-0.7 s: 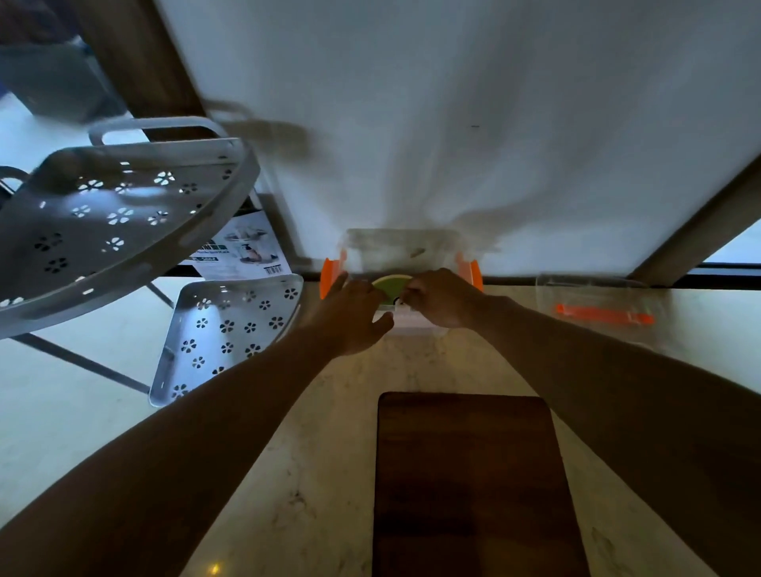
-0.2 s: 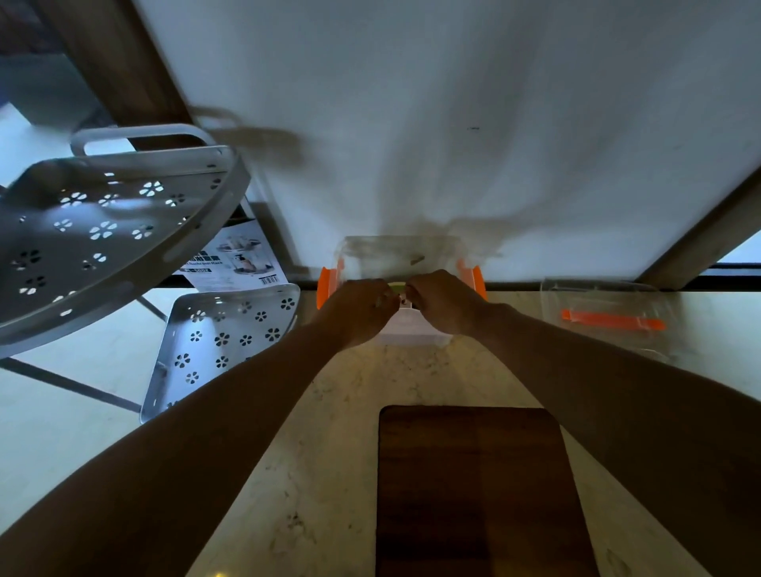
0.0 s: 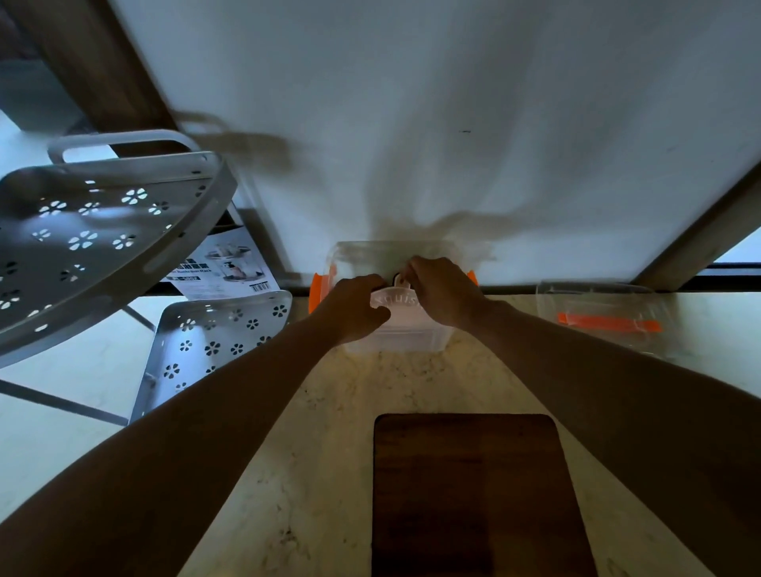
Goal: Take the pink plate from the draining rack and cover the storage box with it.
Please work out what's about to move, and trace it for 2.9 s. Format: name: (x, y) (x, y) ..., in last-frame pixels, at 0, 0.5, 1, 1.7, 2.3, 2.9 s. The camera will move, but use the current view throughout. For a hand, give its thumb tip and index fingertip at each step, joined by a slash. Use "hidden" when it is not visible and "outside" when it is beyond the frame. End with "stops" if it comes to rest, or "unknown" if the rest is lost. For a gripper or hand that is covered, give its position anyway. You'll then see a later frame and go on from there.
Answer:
pink plate stacked with a green plate: (397, 313) (401, 281) (395, 265) (394, 273) stops
left hand: (384, 312)/(388, 293) (380, 271)/(376, 263) (375, 251)/(373, 234) (368, 258)/(367, 247) (363, 249)/(366, 240) (364, 250)/(357, 233)
right hand: (412, 277)/(410, 281) (402, 266)/(415, 244) (415, 251)/(418, 238) (419, 254)/(420, 246) (426, 248)/(423, 238) (425, 250)/(434, 225)

